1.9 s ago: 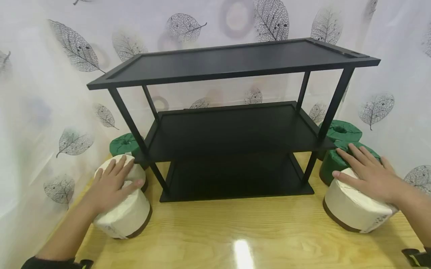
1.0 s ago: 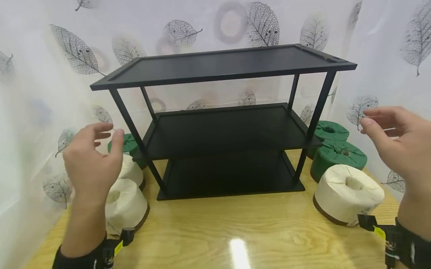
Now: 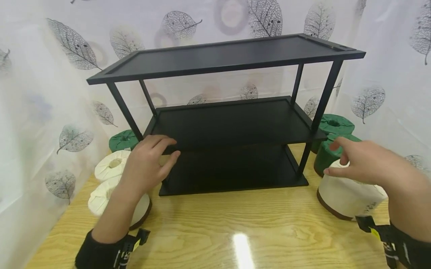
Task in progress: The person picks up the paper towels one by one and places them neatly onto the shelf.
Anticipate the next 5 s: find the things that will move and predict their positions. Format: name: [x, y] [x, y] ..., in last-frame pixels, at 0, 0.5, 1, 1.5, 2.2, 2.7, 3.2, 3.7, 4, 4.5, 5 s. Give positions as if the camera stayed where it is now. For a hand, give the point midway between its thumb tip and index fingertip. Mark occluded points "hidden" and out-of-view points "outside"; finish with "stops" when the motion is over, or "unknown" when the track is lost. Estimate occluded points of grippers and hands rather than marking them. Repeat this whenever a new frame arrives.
white wrapped paper towel roll: [349, 191] [346, 191] [346, 190] [345, 189] [316, 182] [290, 172] [272, 171] [264, 163] stops
right hand: [330, 163] [331, 172] [333, 175] [337, 175] [314, 173] [293, 173] [266, 166] [253, 148] stops

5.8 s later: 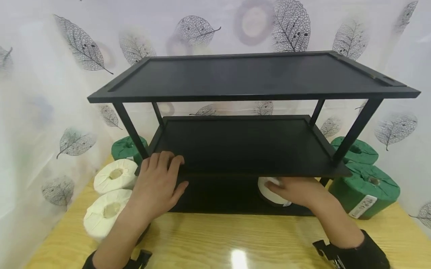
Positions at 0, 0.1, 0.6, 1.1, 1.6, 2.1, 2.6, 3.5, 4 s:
right hand: [263, 174] [265, 175] [276, 183] [282, 180] [286, 182] [285, 180] stops

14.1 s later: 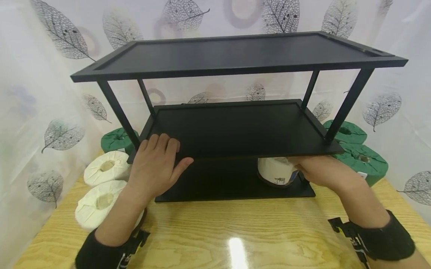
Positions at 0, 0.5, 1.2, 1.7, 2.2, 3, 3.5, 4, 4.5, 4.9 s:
white wrapped paper towel roll: [110, 210] [110, 210] [110, 210] [110, 210] [110, 210] [110, 210] [110, 210] [115, 213] [116, 214] [116, 221]
left hand: [180, 155] [180, 155] [180, 155] [180, 155] [181, 155] [178, 160] [139, 181] [128, 195] [125, 202] [129, 202]
right hand: [284, 159] [285, 162] [284, 163] [279, 175] [279, 160] [276, 154] stops

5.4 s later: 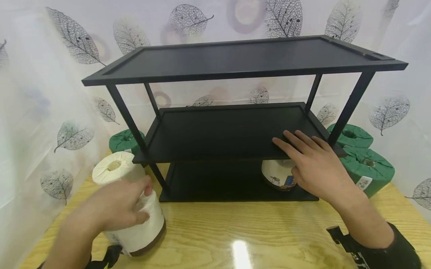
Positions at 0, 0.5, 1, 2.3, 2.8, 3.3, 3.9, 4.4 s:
white wrapped paper towel roll: [135, 223] [156, 220] [167, 206] [172, 194] [173, 192] [177, 186] [182, 179] [187, 172]
left hand: [149, 208] [169, 212] [174, 202] [173, 202] [173, 193] [176, 180] [184, 174] [187, 168]

